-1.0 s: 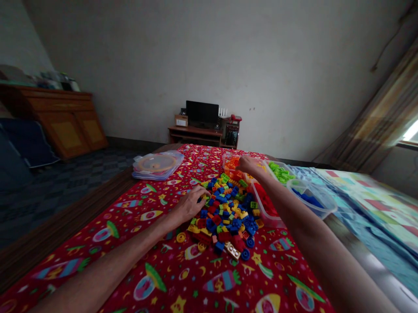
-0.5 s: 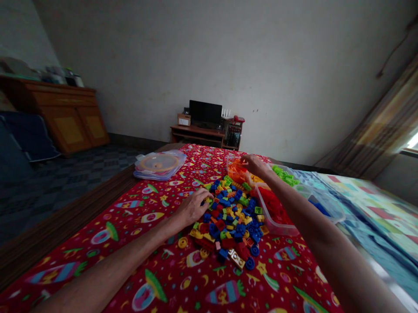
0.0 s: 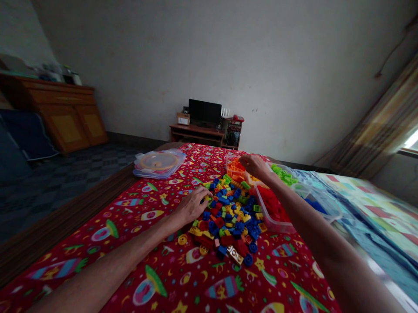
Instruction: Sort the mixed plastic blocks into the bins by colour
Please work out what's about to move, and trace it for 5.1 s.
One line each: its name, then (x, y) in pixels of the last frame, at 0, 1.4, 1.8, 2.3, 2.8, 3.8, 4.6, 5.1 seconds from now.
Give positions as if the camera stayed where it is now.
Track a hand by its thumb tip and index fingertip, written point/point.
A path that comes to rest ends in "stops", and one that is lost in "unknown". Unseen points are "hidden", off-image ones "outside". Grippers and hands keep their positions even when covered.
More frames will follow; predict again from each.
bunch of yellow blocks: hidden hidden hidden (218, 190) (232, 188) (257, 171) hidden hidden
left hand: (207, 199)/(212, 199) (211, 196)/(212, 188) (211, 197)/(220, 183) (220, 191)/(215, 179) (200, 210)/(207, 204) (197, 197)/(204, 198) (206, 202)/(209, 199) (210, 191)/(210, 190)

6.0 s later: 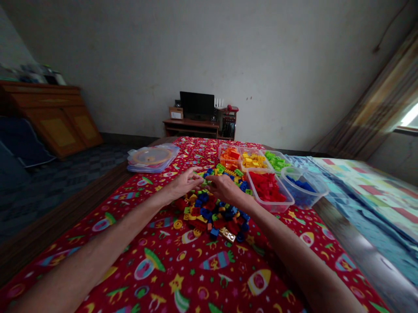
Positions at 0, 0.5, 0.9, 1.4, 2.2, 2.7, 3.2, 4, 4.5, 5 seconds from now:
bunch of green blocks: (204, 181) (274, 156) hidden hidden hidden hidden hidden hidden hidden hidden
left hand: (205, 180)/(203, 170) (187, 178)/(188, 174) (189, 176)/(190, 170) (205, 187)/(208, 182) (202, 202)/(208, 202) (199, 231)/(207, 220) (205, 212)/(203, 218) (197, 203)/(199, 204) (209, 200)/(214, 192) (218, 191)/(216, 178)
right hand: (207, 187)/(205, 186) (273, 157)/(272, 159) (269, 150)/(267, 149) (211, 205)/(202, 196) (221, 189)/(212, 185) (239, 174)/(229, 171) (240, 181)/(233, 180) (241, 178)/(235, 176) (265, 170)/(259, 167) (217, 199)/(208, 186)

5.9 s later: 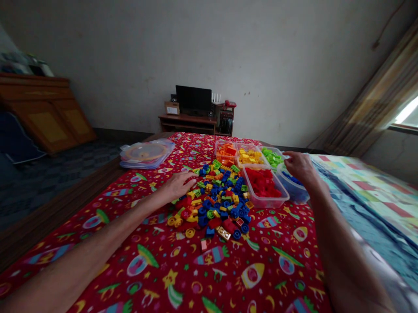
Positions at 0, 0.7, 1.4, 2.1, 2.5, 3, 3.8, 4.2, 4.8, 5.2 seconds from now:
small blue block: hidden (211, 201) (237, 168) hidden hidden hidden hidden hidden hidden hidden
bunch of blue blocks: hidden hidden hidden hidden hidden (213, 184) (217, 186) (267, 157) hidden hidden
left hand: (196, 180)/(198, 178) (197, 182)/(202, 181) (198, 182)/(203, 182) (233, 231)/(246, 222) (216, 201)/(223, 200) (215, 186)/(214, 178) (218, 187)/(216, 178) (218, 189)/(222, 187) (223, 218)/(231, 214) (205, 190)/(210, 186)
right hand: (287, 160)/(281, 154) (209, 204)/(206, 205) (232, 170)/(230, 166) (277, 159)/(274, 156) (256, 165)/(252, 166) (221, 194)/(218, 189) (220, 194)/(213, 186) (264, 159)/(260, 154) (266, 161)/(263, 157) (237, 190)/(236, 195)

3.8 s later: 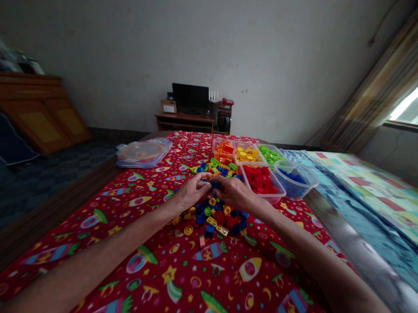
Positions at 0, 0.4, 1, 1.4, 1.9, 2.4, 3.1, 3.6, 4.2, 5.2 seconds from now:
bunch of blue blocks: (214, 183) (263, 154) hidden hidden hidden hidden hidden hidden hidden hidden
left hand: (215, 185)/(213, 176) (216, 187)/(219, 185) (220, 216)/(228, 211) (203, 188)/(208, 184) (221, 217)/(225, 215) (223, 218)/(223, 213) (207, 195)/(211, 193) (237, 242)/(249, 233) (209, 191)/(214, 191) (199, 180)/(200, 175)
right hand: (217, 191)/(211, 184) (260, 157)/(257, 152) (262, 159)/(260, 155) (235, 187)/(233, 192) (235, 189)/(232, 192) (227, 204)/(224, 205) (247, 169)/(242, 168) (278, 159)/(274, 155) (232, 189)/(227, 190) (222, 193)/(220, 192)

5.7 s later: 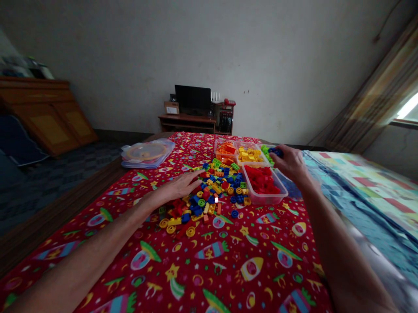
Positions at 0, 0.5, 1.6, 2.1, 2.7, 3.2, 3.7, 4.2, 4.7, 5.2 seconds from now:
left hand: (201, 181)/(204, 171) (205, 193)/(208, 182) (204, 187)/(206, 179) (204, 188)/(207, 180) (208, 177)/(205, 167) (211, 177)/(207, 166) (193, 166)/(192, 157) (191, 179)/(195, 175) (205, 188)/(206, 185) (201, 185)/(204, 184)
right hand: (272, 154)/(270, 155) (258, 163)/(254, 163) (217, 185)/(210, 182) (214, 185)/(214, 182) (214, 175)/(212, 173) (210, 180)/(209, 177) (247, 162)/(245, 162) (230, 175)/(229, 181) (222, 190)/(218, 190) (219, 181)/(216, 178)

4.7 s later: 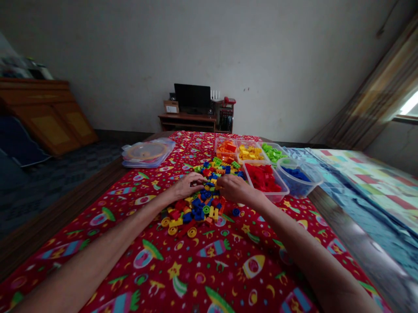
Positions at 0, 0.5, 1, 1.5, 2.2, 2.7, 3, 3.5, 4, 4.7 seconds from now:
left hand: (206, 187)/(207, 184) (202, 184)/(206, 183) (201, 183)/(206, 183) (200, 183)/(205, 183) (199, 183)/(201, 185) (199, 182)/(201, 185) (199, 182)/(201, 185) (199, 183)/(202, 185) (190, 179)/(194, 179) (188, 191)/(191, 194)
right hand: (223, 188)/(220, 188) (220, 179)/(217, 177) (221, 184)/(223, 186) (238, 144)/(238, 144) (215, 184)/(211, 182) (218, 185)/(212, 184) (214, 183)/(214, 184) (213, 182)/(212, 184) (210, 190)/(210, 189) (211, 185)/(214, 187)

